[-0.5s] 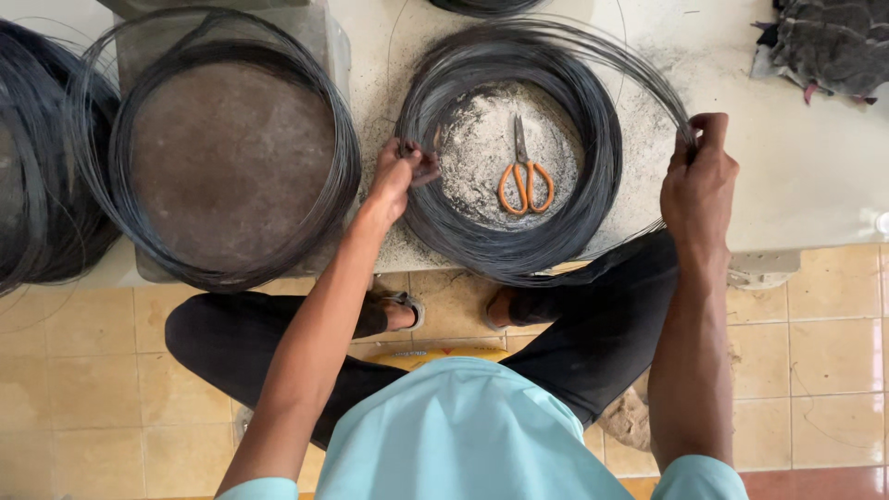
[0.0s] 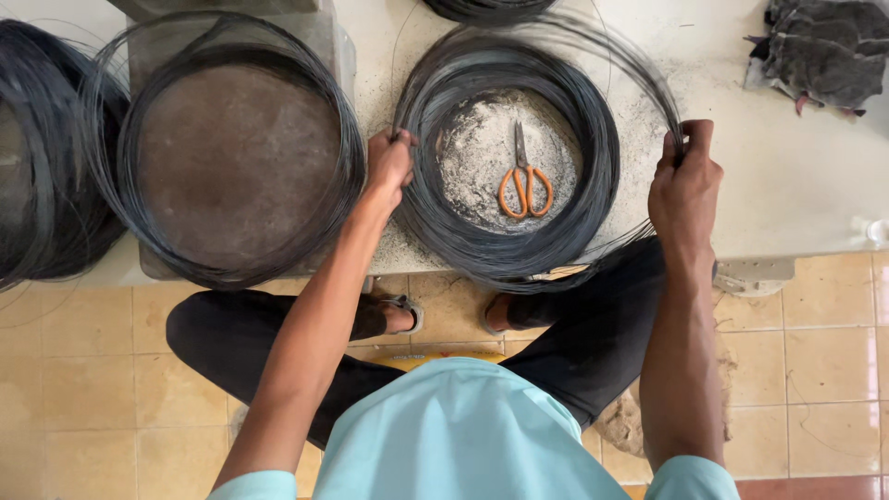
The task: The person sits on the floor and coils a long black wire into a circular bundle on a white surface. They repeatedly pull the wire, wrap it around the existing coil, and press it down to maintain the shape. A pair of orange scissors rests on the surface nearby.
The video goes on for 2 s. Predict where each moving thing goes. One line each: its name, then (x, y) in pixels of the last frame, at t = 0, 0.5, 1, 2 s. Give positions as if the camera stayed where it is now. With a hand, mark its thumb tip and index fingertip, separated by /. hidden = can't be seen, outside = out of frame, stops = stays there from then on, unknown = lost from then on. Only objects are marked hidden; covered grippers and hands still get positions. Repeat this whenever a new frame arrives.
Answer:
thin bundle of black wire loops: (538, 150) (537, 151) (493, 173) (491, 176)
left hand: (404, 137)/(416, 140) (400, 129)/(414, 138) (386, 144)/(397, 153) (388, 147)/(396, 155)
right hand: (674, 138)/(680, 139) (666, 141)/(669, 142) (559, 182)/(569, 190) (542, 200)/(558, 203)

